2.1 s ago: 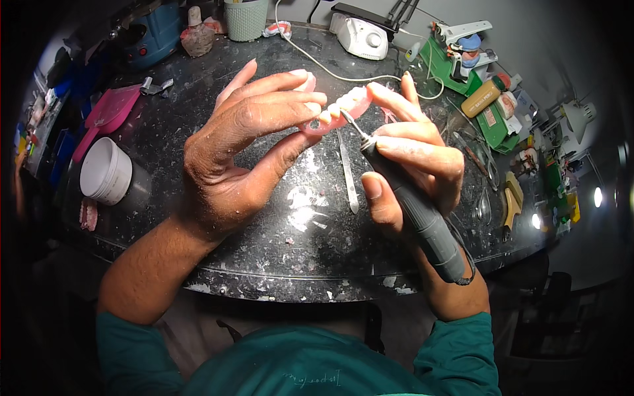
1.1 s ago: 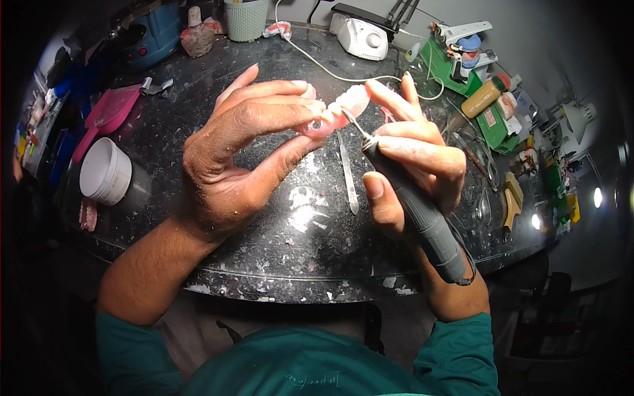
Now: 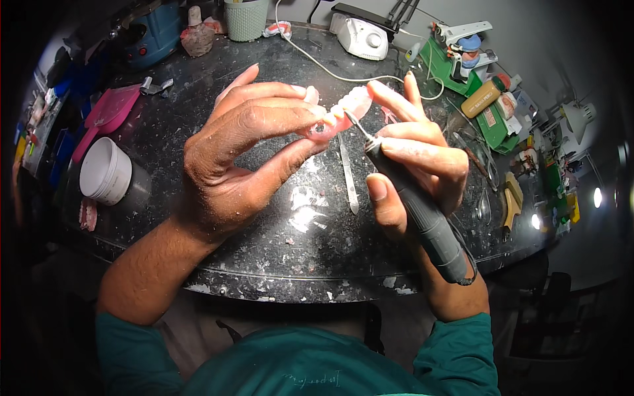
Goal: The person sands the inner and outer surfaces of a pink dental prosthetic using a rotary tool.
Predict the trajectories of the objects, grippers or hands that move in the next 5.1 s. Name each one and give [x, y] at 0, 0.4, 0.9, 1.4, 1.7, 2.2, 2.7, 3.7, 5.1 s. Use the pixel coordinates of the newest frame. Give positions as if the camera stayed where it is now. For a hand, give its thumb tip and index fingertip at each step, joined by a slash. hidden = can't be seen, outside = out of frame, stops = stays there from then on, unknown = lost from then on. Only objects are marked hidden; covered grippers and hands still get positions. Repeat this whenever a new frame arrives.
right hand: [358, 173]/[397, 140] [357, 173]/[393, 141] [360, 175]/[391, 145] [354, 176]/[384, 145] [354, 175]/[382, 145] [353, 177]/[380, 147] [346, 182]/[376, 151] [344, 198]/[378, 150] [355, 184]/[392, 142]

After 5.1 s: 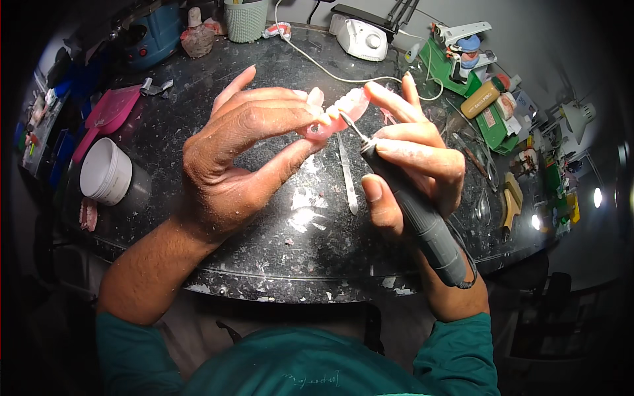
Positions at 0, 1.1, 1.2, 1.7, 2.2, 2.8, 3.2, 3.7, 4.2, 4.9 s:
dark gray rotary tool: [416, 210] [418, 209] [425, 210] [433, 206] [436, 205] [439, 203] [439, 202] [438, 204] [433, 204] [430, 206]
left hand: [299, 146]/[310, 122] [297, 145]/[310, 123] [297, 144]/[310, 121] [290, 144]/[308, 119] [287, 142]/[309, 121] [288, 142]/[309, 122] [286, 143]/[308, 122] [287, 141]/[307, 122] [292, 144]/[308, 126] [297, 149]/[312, 129]
right hand: [354, 185]/[391, 142] [357, 173]/[389, 141] [361, 174]/[394, 142] [370, 168]/[405, 136] [374, 176]/[404, 136] [379, 166]/[403, 136] [381, 164]/[402, 135] [376, 168]/[397, 139] [373, 171]/[399, 139] [367, 173]/[397, 138]

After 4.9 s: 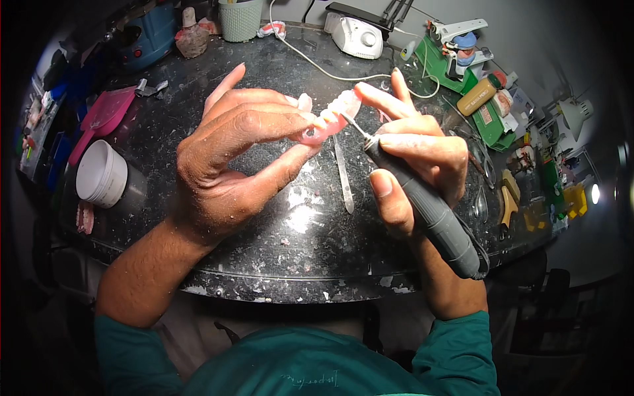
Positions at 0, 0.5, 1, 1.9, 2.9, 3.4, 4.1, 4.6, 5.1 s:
pink dental prosthetic: [328, 119] [329, 119] [328, 119] [329, 118] [328, 118] [328, 117] [309, 115] [306, 119] [305, 120]
dark gray rotary tool: [427, 204] [425, 204] [422, 205] [424, 204] [431, 202] [438, 198] [435, 197] [422, 202] [421, 204]
left hand: [292, 149]/[307, 128] [294, 148]/[306, 128] [293, 147]/[308, 130] [294, 148]/[306, 128] [288, 144]/[305, 125] [287, 140]/[304, 119] [294, 140]/[307, 109] [283, 134]/[303, 105] [280, 134]/[305, 107]
right hand: [363, 171]/[393, 136] [362, 171]/[390, 138] [361, 172]/[386, 140] [358, 172]/[386, 138] [369, 166]/[398, 134] [381, 159]/[410, 125] [375, 164]/[400, 126] [366, 173]/[389, 133] [362, 177]/[387, 137]

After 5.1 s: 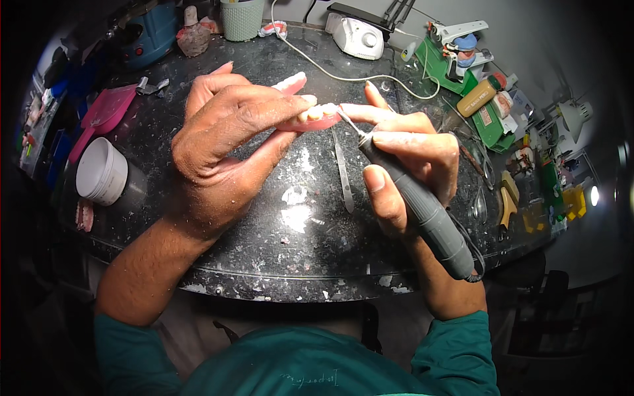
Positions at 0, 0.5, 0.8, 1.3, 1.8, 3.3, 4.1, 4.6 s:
left hand: [280, 133]/[305, 107] [284, 133]/[306, 106] [281, 134]/[304, 107] [284, 139]/[305, 110] [294, 148]/[308, 114] [297, 149]/[303, 119] [297, 146]/[301, 112] [293, 142]/[305, 108]
right hand: [362, 177]/[387, 136] [359, 171]/[382, 136] [360, 171]/[379, 138] [359, 170]/[381, 137] [361, 168]/[382, 135] [358, 172]/[378, 138] [361, 173]/[383, 137] [351, 168]/[372, 137]

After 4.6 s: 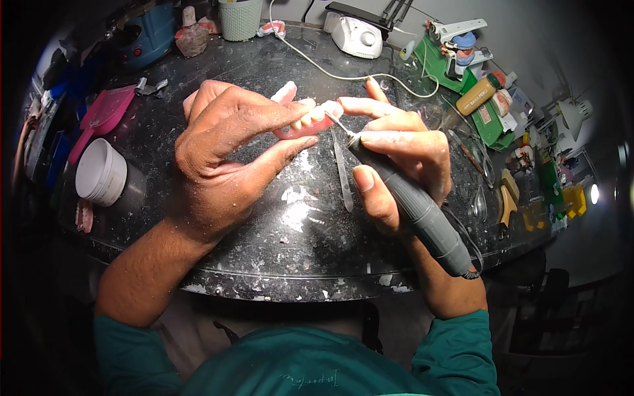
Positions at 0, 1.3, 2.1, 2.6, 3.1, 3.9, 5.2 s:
right hand: [351, 167]/[372, 136] [352, 170]/[374, 138] [352, 170]/[371, 138] [351, 174]/[368, 139] [340, 174]/[359, 143] [351, 174]/[370, 140] [346, 173]/[361, 141]

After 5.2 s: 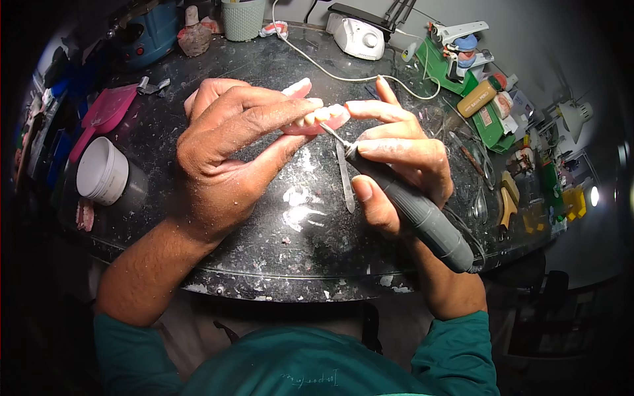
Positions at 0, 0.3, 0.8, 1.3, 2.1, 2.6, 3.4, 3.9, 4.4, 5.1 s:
dark gray rotary tool: [413, 206] [415, 205] [417, 206] [416, 206] [412, 207] [407, 206] [406, 207] [405, 209] [406, 210] [397, 213]
left hand: [287, 137]/[308, 104] [299, 140]/[317, 110] [300, 137]/[318, 106] [297, 135]/[316, 106] [296, 139]/[309, 104] [301, 142]/[308, 106] [299, 144]/[308, 107] [298, 146]/[308, 108] [296, 145]/[309, 108] [291, 145]/[306, 108]
right hand: [349, 174]/[364, 142] [349, 174]/[367, 141] [353, 171]/[371, 139] [352, 171]/[369, 140] [345, 174]/[360, 144] [338, 173]/[359, 144] [338, 176]/[357, 147] [335, 179]/[354, 149] [333, 178]/[351, 149] [327, 185]/[347, 153]

